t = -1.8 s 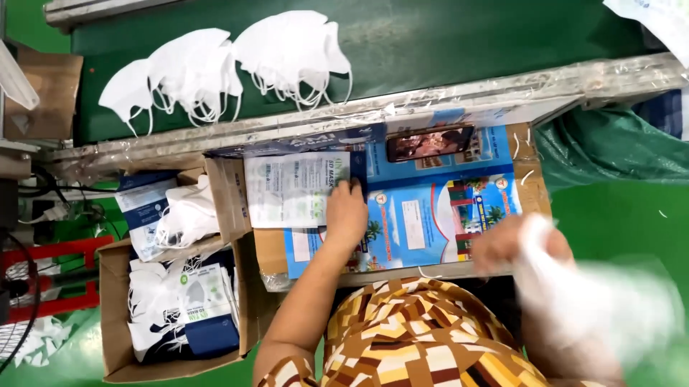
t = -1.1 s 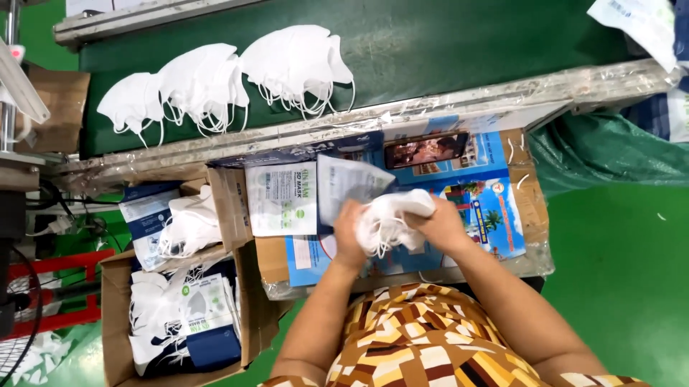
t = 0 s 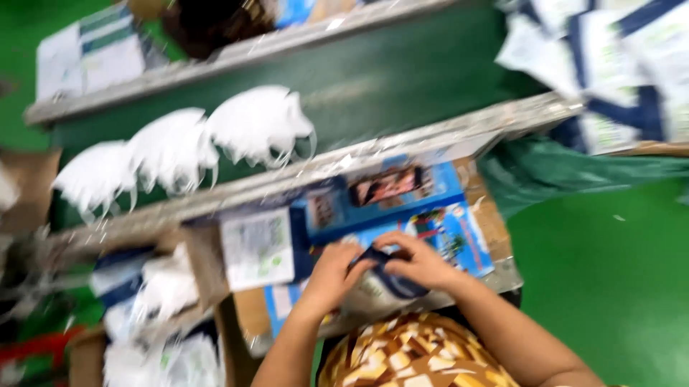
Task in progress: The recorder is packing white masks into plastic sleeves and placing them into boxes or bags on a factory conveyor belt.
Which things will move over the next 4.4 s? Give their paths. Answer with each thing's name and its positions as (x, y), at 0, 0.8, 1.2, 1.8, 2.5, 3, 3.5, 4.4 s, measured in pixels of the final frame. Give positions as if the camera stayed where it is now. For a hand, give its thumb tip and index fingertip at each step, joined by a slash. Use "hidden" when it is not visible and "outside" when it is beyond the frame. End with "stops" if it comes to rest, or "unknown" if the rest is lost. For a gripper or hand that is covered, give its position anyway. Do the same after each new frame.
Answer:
stack of white masks: (258, 123) (258, 123) (242, 112) (372, 245) (380, 258) (377, 270) (398, 230) (372, 253)
white and navy plastic sleeve: (379, 282) (471, 151) (573, 75) (573, 75) hidden hidden hidden hidden
white and navy plastic sleeve: (264, 247) (264, 247) (264, 247) (264, 247) (264, 247) (264, 247) (262, 254) (312, 242)
left hand: (368, 264)/(362, 254) (322, 195)/(309, 177) (243, 136)/(235, 122) (347, 268)/(327, 211) (375, 287)/(372, 237) (371, 290)/(380, 251) (301, 256)/(296, 243) (350, 269)/(342, 241)
right hand: (387, 266)/(379, 248) (477, 199)/(471, 195) (459, 214)/(451, 207) (390, 253)/(386, 237) (384, 277)/(382, 246) (379, 284)/(372, 273) (403, 246)/(400, 230) (375, 253)/(382, 245)

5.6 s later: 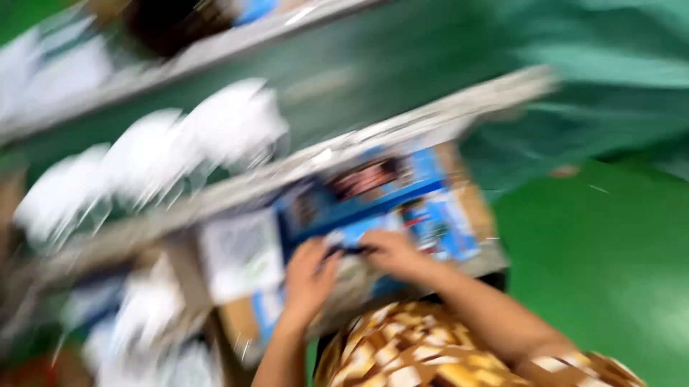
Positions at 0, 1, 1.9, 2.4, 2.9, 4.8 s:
stack of white masks: (235, 124) (235, 124) (307, 182) (354, 250) (444, 288) hidden
white and navy plastic sleeve: (350, 271) outside hidden hidden hidden hidden
white and navy plastic sleeve: (243, 254) (243, 254) (243, 254) (243, 254) (237, 271) hidden
left hand: (335, 257)/(332, 246) (329, 257)/(325, 250) (296, 203)/(299, 187) (357, 271)/(342, 221) (289, 267)/(274, 252) unknown
right hand: (364, 258)/(360, 250) outside (380, 222)/(374, 176) (357, 262)/(351, 243) (401, 258)/(390, 259) (359, 237)/(355, 231)

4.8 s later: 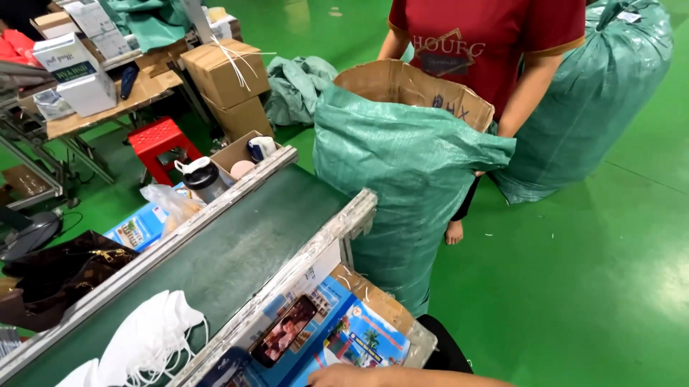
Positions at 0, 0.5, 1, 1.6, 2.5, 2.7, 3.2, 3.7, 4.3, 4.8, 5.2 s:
stack of white masks: (151, 338) (151, 338) (151, 338) (151, 338) (151, 338) (151, 338) (151, 338) (174, 336) (209, 327) outside outside
white and navy plastic sleeve: hidden hidden outside (374, 147) hidden hidden hidden hidden hidden hidden hidden
right hand: outside outside outside (408, 181)/(394, 183) outside outside outside outside outside/(335, 374) outside/(328, 368) outside/(320, 369)

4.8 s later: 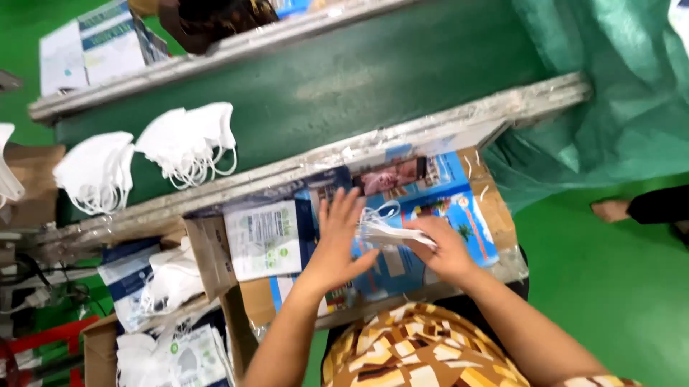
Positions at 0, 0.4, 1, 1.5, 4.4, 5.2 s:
stack of white masks: (395, 231) (396, 232) (504, 256) (377, 242) hidden hidden
white and navy plastic sleeve: (269, 239) (269, 239) (254, 242) (241, 247) hidden outside
left hand: (372, 246)/(356, 195) (392, 253)/(391, 207) (305, 237)/(301, 234) (299, 233)/(295, 230) unknown
right hand: (405, 247)/(406, 216) (388, 249)/(398, 212) (428, 241)/(416, 234) (385, 240)/(379, 226) (407, 250)/(409, 248) (564, 141)/(540, 126)

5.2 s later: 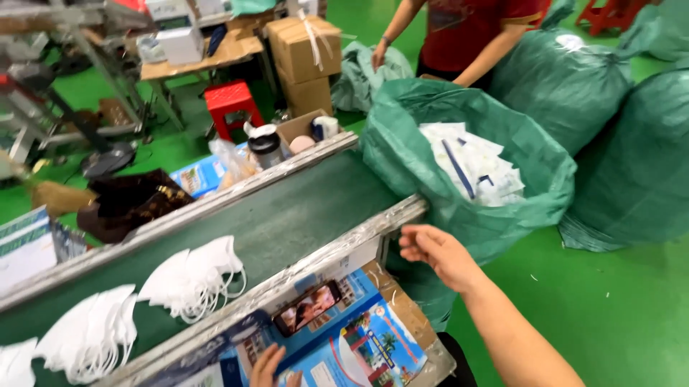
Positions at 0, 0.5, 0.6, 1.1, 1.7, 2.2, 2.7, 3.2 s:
stack of white masks: (194, 275) (203, 239) (207, 258) (233, 253) (305, 319) (329, 354) (352, 321) (326, 345)
white and navy plastic sleeve: (210, 377) (210, 377) (210, 377) (210, 377) (210, 377) (210, 377) (192, 383) (189, 385)
left hand: (295, 366)/(278, 346) (251, 243)/(203, 226) (245, 251)/(208, 236) (211, 279)/(210, 262) (290, 341)/(265, 303) (312, 363)/(303, 321) (247, 374)/(242, 367) (247, 362)/(238, 362)
right hand: (428, 230)/(412, 223) (371, 186)/(373, 164) (359, 163)/(370, 147) (372, 139)/(385, 117) (319, 321)/(312, 302) (316, 365)/(308, 343) (347, 333)/(340, 322) (337, 355)/(322, 346)

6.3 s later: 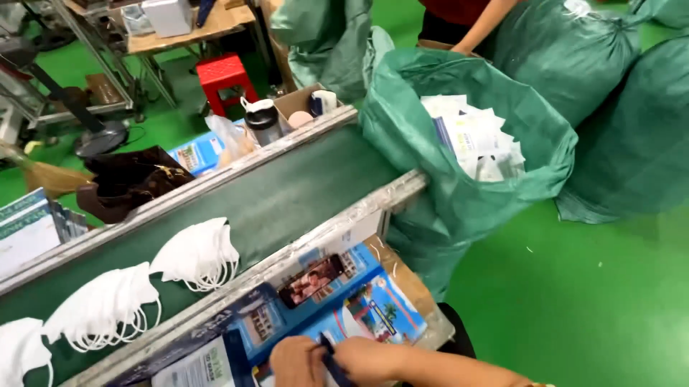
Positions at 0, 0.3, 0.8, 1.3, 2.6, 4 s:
stack of white masks: (197, 253) (197, 253) (197, 253) (268, 235) (328, 372) (327, 352)
white and navy plastic sleeve: (332, 365) outside outside (462, 157) stops
left hand: (312, 358)/(303, 357) outside/(317, 379) (311, 379)/(308, 375) (312, 246)/(277, 224) outside/(325, 350) (330, 381)/(317, 348)
right hand: outside outside/(330, 381) (349, 378)/(351, 370) (432, 239)/(422, 229) (344, 386)/(335, 371) (346, 377)/(339, 358)

